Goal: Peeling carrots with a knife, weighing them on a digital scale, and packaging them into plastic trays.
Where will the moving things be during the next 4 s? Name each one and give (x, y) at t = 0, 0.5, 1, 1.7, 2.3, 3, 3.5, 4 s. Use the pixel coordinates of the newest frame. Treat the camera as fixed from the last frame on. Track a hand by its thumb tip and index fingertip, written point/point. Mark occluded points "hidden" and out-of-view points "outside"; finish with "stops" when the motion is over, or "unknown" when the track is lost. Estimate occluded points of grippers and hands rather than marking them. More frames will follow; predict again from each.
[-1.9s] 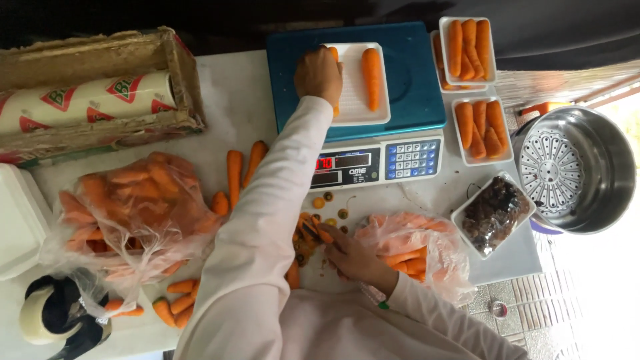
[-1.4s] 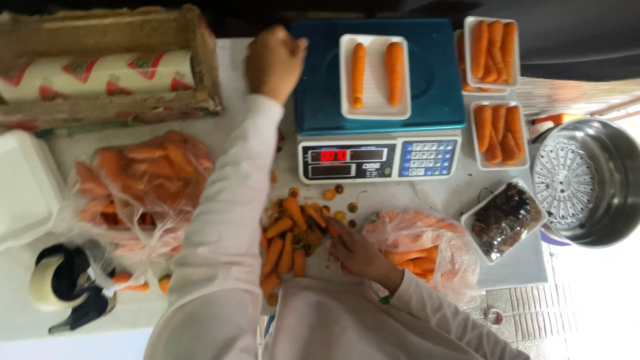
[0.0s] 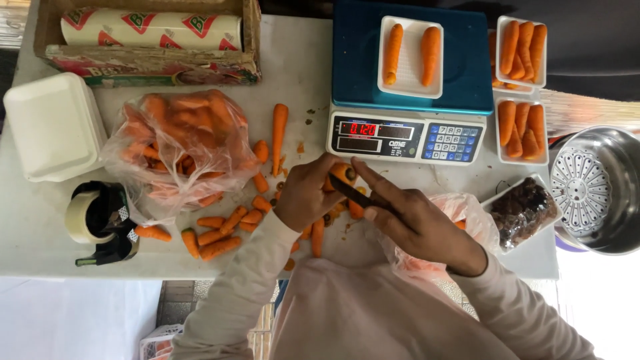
green-handled knife: (368, 202) (364, 200) (371, 197) (374, 269) (376, 256) (380, 231) (381, 228) (328, 214)
large carrot: (340, 176) (334, 184) (343, 193) (324, 151) (299, 149) (311, 179) (323, 190) (323, 169)
left hand: (359, 188)/(346, 168) (355, 189)/(343, 176) (360, 189)/(344, 185) (305, 129)/(336, 121) (283, 155)/(279, 140) (307, 197)/(289, 183) (317, 205)/(298, 190) (306, 175)/(308, 155)
right hand: (372, 215)/(359, 167) (362, 207)/(348, 171) (360, 199)/(346, 168) (334, 221)/(339, 198) (339, 221)/(336, 182) (367, 187)/(351, 158) (367, 175)/(352, 154) (332, 228)/(330, 198)

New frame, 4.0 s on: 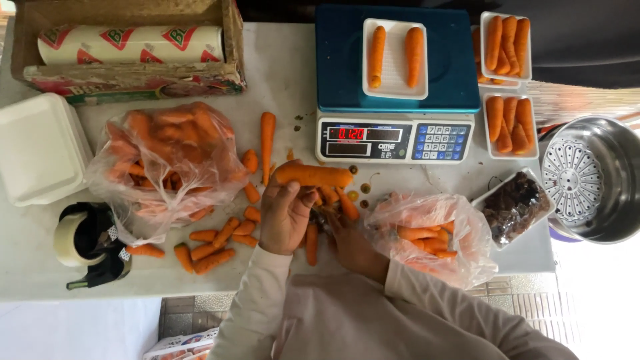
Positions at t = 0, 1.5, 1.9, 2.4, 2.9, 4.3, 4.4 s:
green-handled knife: (322, 220) (354, 234) stops
large carrot: (313, 176) (398, 44) stops
left hand: (296, 183)/(297, 163) (379, 34)/(376, 45) (369, 75)/(353, 84) (327, 174)/(305, 176) (259, 208)/(257, 202) (336, 161)/(327, 137) (351, 141)/(347, 131)
right hand: (327, 233)/(324, 203) (393, 60)/(403, 45) (375, 93)/(376, 94) (329, 194)/(350, 177) (302, 221)/(289, 210) (385, 127)/(370, 125) (381, 128)/(366, 129)

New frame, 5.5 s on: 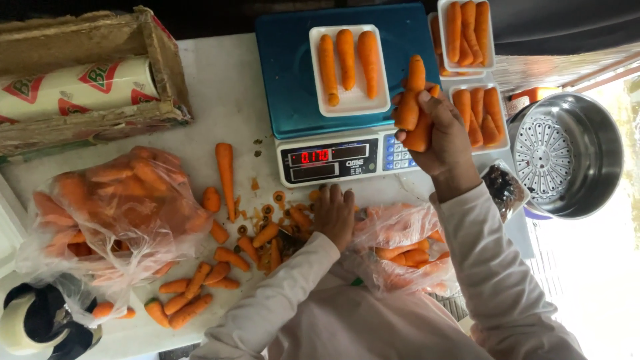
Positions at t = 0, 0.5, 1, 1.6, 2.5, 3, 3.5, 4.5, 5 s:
slender carrot: (327, 69) (327, 69) (327, 69) (327, 69) (327, 76) (327, 76) (332, 89) hidden hidden
thick tapered carrot: (369, 64) (369, 64) (369, 64) (369, 64) (369, 64) (378, 57) stops
large carrot: (346, 59) (346, 59) (346, 59) (346, 59) (346, 59) (345, 57) (350, 60) (355, 42) (353, 52)
small carrot: hidden (342, 127) (345, 89) (341, 81) (341, 81) (339, 84) (345, 83) stops
short carrot: (410, 98) (381, 82) (361, 85) (361, 75) (359, 72) (366, 71) (368, 81) stops
stubby pointed carrot: (420, 128) (393, 107) (374, 91) (388, 80) hidden hidden hidden hidden hidden
left hand: (349, 209)/(348, 196) (343, 106)/(334, 110) (346, 64)/(337, 55) (358, 38)/(351, 33) (335, 55)/(329, 39) (335, 53)/(329, 40) (356, 44)/(335, 36) (368, 103)/(369, 58) (372, 97)/(374, 49)
right hand: (423, 93)/(408, 82) (370, 83)/(384, 84) (366, 104)/(364, 81) (364, 65)/(368, 60) (340, 105)/(344, 76) (345, 100)/(349, 93) (376, 87)/(384, 71) (383, 75)/(388, 61) (382, 72)/(384, 58)

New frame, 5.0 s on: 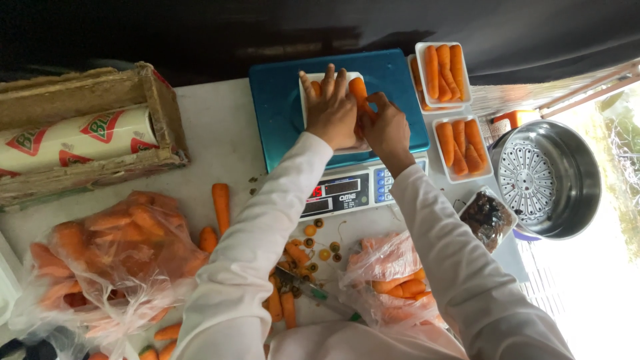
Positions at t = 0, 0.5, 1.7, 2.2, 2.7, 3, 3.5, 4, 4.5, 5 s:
slender carrot: hidden (315, 132) (315, 129) (316, 109) (313, 112) (306, 120) (306, 120) (306, 120) (306, 120) (318, 110)
thick tapered carrot: (359, 98) (358, 100) (357, 99) (358, 100) (350, 97) (344, 103) (344, 103) (344, 103) (344, 103) (360, 95)
large carrot: (337, 97) (336, 103) (332, 97) (333, 95) (326, 96) (319, 102) (319, 102) (319, 102) (319, 102) (333, 92)
stubby pointed carrot: hidden hidden hidden (368, 124) (370, 117) (387, 113) (420, 175) (355, 222) (291, 184) (306, 126)
left hand: (357, 137)/(356, 93) (334, 105)/(338, 82) (339, 117)/(338, 75) (311, 85)/(315, 69) (299, 103)/(292, 95) (276, 97)/(270, 95) (179, 167)/(178, 163) (286, 225)/(288, 219) (316, 178)/(307, 199) (315, 138)/(305, 125)
right hand: (365, 113)/(366, 100) (366, 110)/(365, 97) (352, 136)/(358, 127) (364, 125)/(366, 114) (360, 121)/(362, 107) (381, 114)/(378, 110) (424, 145)/(415, 129) (368, 196)/(362, 195) (375, 131)/(370, 130) (375, 123)/(371, 116)

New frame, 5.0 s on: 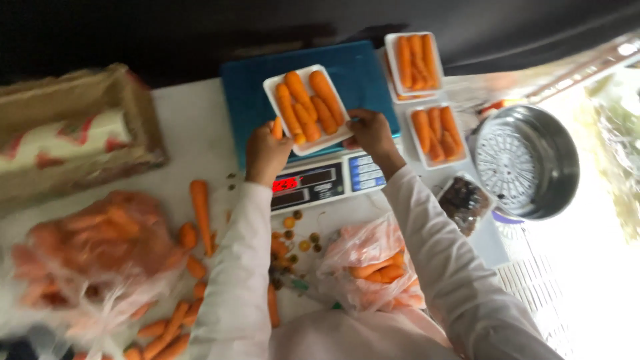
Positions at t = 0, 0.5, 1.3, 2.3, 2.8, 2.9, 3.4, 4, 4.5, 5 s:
white foam tray: (307, 109) (445, 121) (438, 134) (449, 139) stops
white foam tray: outside outside outside outside outside outside outside outside (216, 249) (326, 106)
slender carrot: (289, 113) (428, 119) (422, 135) (431, 149) stops
thick tapered carrot: (327, 96) (466, 112) (457, 125) (454, 143) stops
large carrot: (301, 95) (443, 107) (435, 122) (443, 138) stops
small carrot: (307, 122) (443, 134) (437, 146) (447, 160) stops
short carrot: (324, 115) (460, 130) (451, 142) (467, 148) stops
stubby pointed carrot: (277, 129) (431, 137) (417, 148) (227, 233) (229, 247) stops
left hand: (289, 141)/(280, 129) (434, 146)/(423, 134) (425, 160)/(415, 154) (234, 240)/(221, 229) (249, 295)/(254, 289) (126, 308)/(140, 306) (20, 282)/outside outside (56, 304)/(34, 296) (52, 340)/(50, 328)
right hand: (349, 123)/(345, 116) (474, 141)/(473, 133) (471, 141)/(476, 139) (339, 266)/(320, 255) (323, 293)/(314, 292) (301, 306)/(289, 293) (301, 296)/(291, 283) (290, 273)/(277, 268) (235, 253)/(232, 240) (340, 108)/(356, 88)

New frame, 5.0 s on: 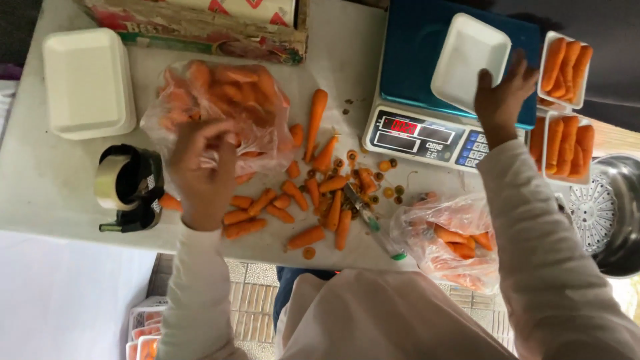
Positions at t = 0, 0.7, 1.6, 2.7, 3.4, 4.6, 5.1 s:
long pointed carrot: (315, 123) (317, 119) (355, 140) (462, 51) (452, 51) stops
handful of small carrots: (243, 216) (243, 216) (256, 212) (265, 205) (268, 206) (261, 217) (302, 201)
handful of small carrots: (288, 203) (288, 203) (288, 203) (288, 203) (288, 203) (288, 206) (355, 170)
left hand: (229, 135)/(232, 124) (272, 241)/(272, 241) (276, 219)/(252, 192) (276, 217)/(255, 193) (279, 220)/(257, 186) (267, 210)/(254, 188) (277, 183)/(310, 160)
right hand: (483, 71)/(523, 51) (315, 125)/(314, 107) (363, 114)/(338, 131) (474, 31)/(482, 33) (504, 67)/(512, 53) (288, 194)/(271, 183) (361, 149)/(335, 144)

